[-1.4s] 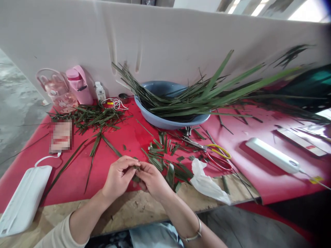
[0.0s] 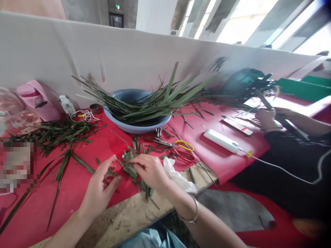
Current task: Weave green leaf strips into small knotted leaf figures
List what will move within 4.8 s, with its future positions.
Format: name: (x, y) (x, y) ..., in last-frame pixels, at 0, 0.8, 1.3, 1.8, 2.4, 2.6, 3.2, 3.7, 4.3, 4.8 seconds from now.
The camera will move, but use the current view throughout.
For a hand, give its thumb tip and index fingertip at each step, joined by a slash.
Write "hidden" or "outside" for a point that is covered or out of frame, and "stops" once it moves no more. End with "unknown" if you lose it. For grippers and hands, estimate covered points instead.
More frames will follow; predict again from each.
red and yellow handled scissors: (177, 147) (177, 147) (177, 147) (177, 147) (183, 183) (180, 165) (173, 158) stops
short folded leaf piece: (109, 176) (105, 143) (102, 142) stops
bunch of green leaf scraps: (137, 164) (142, 164) (153, 156) (144, 157) (151, 153) (150, 154) (142, 148) (145, 148) (138, 147) (142, 149)
left hand: (118, 175)/(115, 160) (109, 144)/(106, 139) (137, 158)/(140, 149) (144, 195)/(141, 165) (144, 163)/(145, 153) (138, 180)/(141, 170) (114, 180)/(119, 174) (113, 182)/(119, 174) (111, 180)/(115, 168) (112, 181)/(116, 170)
right hand: (135, 164)/(129, 164) (168, 134)/(169, 139) (170, 152)/(170, 153) (180, 154)/(170, 144) (189, 183)/(183, 168) (182, 168)/(181, 158) (151, 156)/(146, 156) (155, 141)/(156, 141) (142, 140)/(141, 139) (156, 146)/(148, 139)

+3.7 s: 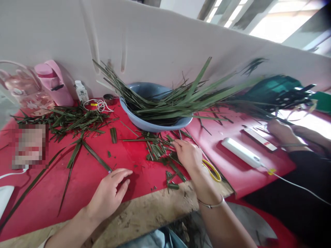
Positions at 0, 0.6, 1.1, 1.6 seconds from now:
bunch of green leaf scraps: (161, 149) (154, 147) (159, 150) (151, 148)
left hand: (127, 181)/(132, 173) (125, 178)/(129, 166) stops
right hand: (172, 143)/(171, 143) (157, 139)/(155, 138) (172, 148)/(164, 140) (155, 137)/(151, 136)

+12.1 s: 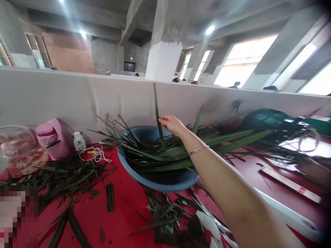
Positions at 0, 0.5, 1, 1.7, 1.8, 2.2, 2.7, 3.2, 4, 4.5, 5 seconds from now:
red and yellow handled scissors: (223, 231) (223, 231) (223, 231) (223, 231) (223, 231) (216, 232) outside outside outside outside outside
long green leaf strip: (158, 117) (195, 75) (189, 196) outside outside outside outside outside outside outside outside
right hand: (158, 120)/(158, 123) (183, 70)/(184, 73) (183, 180)/(178, 158) outside outside outside/(224, 232) outside/(226, 242) outside outside/(227, 233) outside outside

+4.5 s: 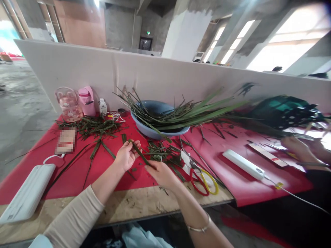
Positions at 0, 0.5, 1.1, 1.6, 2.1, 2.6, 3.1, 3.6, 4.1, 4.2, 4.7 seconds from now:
long green leaf strip: (142, 156) (135, 154) (142, 164) (141, 166) (141, 164) (135, 162) (137, 165) (137, 165) (132, 160) (130, 160) (129, 138)
left hand: (132, 143)/(132, 141) (135, 148)/(132, 146) (131, 148)/(129, 147) (132, 150)/(129, 144) (131, 149)/(128, 138) (130, 147)/(122, 137) (130, 148)/(124, 139) (134, 153)/(130, 149) (131, 146)/(126, 149) (129, 146)/(125, 149) (129, 150)/(132, 147)
right hand: (149, 164)/(148, 169) (139, 159)/(140, 166) (168, 133)/(168, 137) (174, 129)/(185, 126) (139, 156)/(133, 165) (135, 153)/(132, 159) (136, 156)/(134, 160) (135, 156)/(134, 159) (133, 154)/(130, 149) (130, 153)/(126, 150) (129, 151)/(130, 152)

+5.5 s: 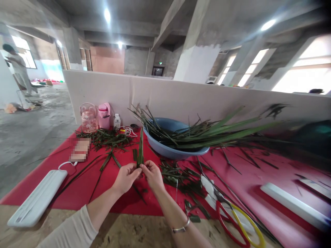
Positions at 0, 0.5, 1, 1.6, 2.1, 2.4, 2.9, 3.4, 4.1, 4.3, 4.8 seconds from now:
red and yellow handled scissors: (229, 214) (229, 214) (229, 214) (229, 214) (240, 227) (223, 207) (204, 211) (146, 193) (145, 193) (146, 192) (156, 191)
long green leaf strip: (141, 152) (137, 151) (147, 155) (144, 153) (142, 156) (141, 158) (140, 154) (140, 155) (139, 154) (139, 154) (143, 155)
right hand: (140, 163)/(145, 168) (147, 159)/(143, 164) (143, 164)/(144, 168) (142, 164)/(143, 168) (186, 187)/(187, 173) (223, 211)/(221, 196) (197, 210)/(191, 189) (140, 183)/(141, 181) (139, 177)/(137, 175) (140, 177)/(137, 175) (149, 183)/(149, 180)

